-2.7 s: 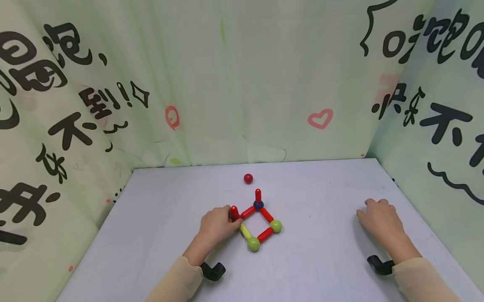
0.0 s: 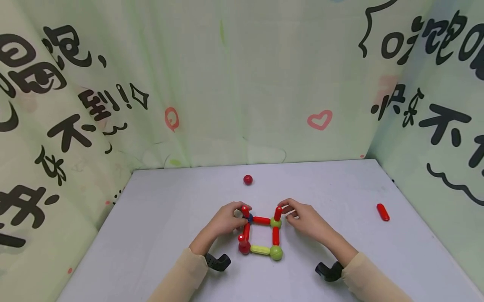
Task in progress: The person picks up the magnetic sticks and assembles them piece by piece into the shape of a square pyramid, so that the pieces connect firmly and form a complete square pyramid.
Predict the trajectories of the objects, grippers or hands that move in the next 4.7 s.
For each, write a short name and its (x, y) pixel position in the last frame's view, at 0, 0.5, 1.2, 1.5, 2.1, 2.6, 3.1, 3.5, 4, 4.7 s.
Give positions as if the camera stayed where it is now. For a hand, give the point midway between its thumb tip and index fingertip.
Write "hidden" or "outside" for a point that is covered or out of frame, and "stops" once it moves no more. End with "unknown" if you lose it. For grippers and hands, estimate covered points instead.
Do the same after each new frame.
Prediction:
square magnetic frame of sticks and balls: (261, 236) (258, 231) (256, 228) (257, 225) (256, 226) (257, 228) (257, 227) (257, 228) (261, 229) (262, 231)
red magnetic stick: (246, 212) (241, 210) (237, 207) (235, 208) (232, 213) (233, 216) (233, 216) (233, 219) (240, 231) (244, 237)
red magnetic stick: (278, 214) (272, 206) (267, 203) (264, 199) (258, 198) (257, 200) (257, 200) (254, 199) (248, 203) (248, 207)
red magnetic stick: (383, 212) (383, 212) (375, 213) (372, 213) (331, 214) (293, 213) (279, 219) (279, 215) (279, 208) (278, 208)
red magnetic stick: (242, 241) (242, 238) (244, 240) (247, 237) (251, 239) (254, 241) (254, 242) (259, 242) (273, 242) (279, 240)
left hand: (256, 215) (252, 214) (248, 213) (246, 213) (244, 218) (244, 223) (245, 223) (246, 226) (252, 236) (251, 239)
right hand: (290, 211) (330, 208) (380, 206) (375, 212) (334, 209) (298, 210) (284, 218) (284, 221) (285, 213) (282, 239)

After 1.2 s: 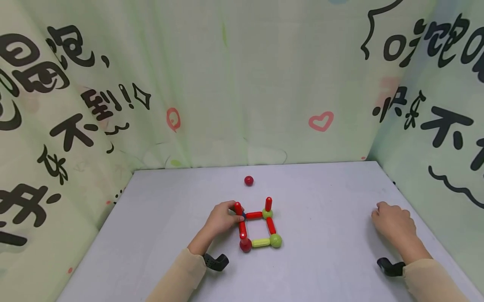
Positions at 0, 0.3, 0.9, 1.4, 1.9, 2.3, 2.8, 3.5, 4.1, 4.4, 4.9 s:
red magnetic stick: (238, 208) (236, 209) (233, 214) (234, 217) (234, 217) (234, 220) (240, 232) (245, 238) (251, 229) (254, 223) (253, 221)
red magnetic stick: (268, 204) (265, 200) (259, 199) (258, 201) (258, 201) (255, 200) (249, 204) (249, 208) (246, 204) (244, 202) (243, 200)
red magnetic stick: (376, 215) (373, 215) (332, 216) (294, 214) (280, 220) (280, 216) (280, 209) (279, 209) (274, 200) stops
red magnetic stick: (244, 241) (248, 238) (252, 240) (255, 242) (254, 243) (260, 243) (274, 243) (280, 241) (276, 226) (270, 221) (268, 221)
left hand: (249, 214) (247, 214) (245, 218) (245, 224) (246, 224) (247, 226) (253, 237) (252, 240) (260, 231) (263, 225) (262, 222)
right hand: (381, 208) (376, 214) (335, 211) (299, 211) (285, 219) (285, 222) (286, 214) (283, 240) (281, 228) (277, 224) (274, 223)

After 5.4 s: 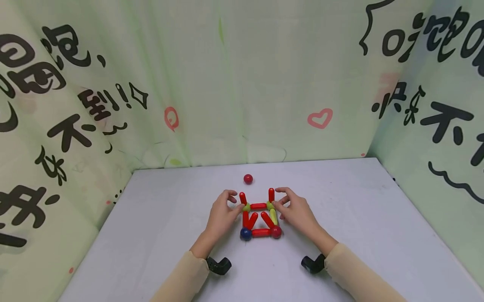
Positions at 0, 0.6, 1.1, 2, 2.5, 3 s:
red magnetic stick: (243, 199) (248, 201) (251, 207) stops
red magnetic stick: (271, 195) (268, 201) (265, 206) stops
red magnetic ball: (248, 180) (248, 180) (248, 180) (249, 180) (245, 189) (253, 191)
left hand: (248, 199) (256, 203) (258, 206) (257, 179) (254, 189) (260, 190)
right hand: (280, 197) (272, 201) (271, 206) (277, 209) stops

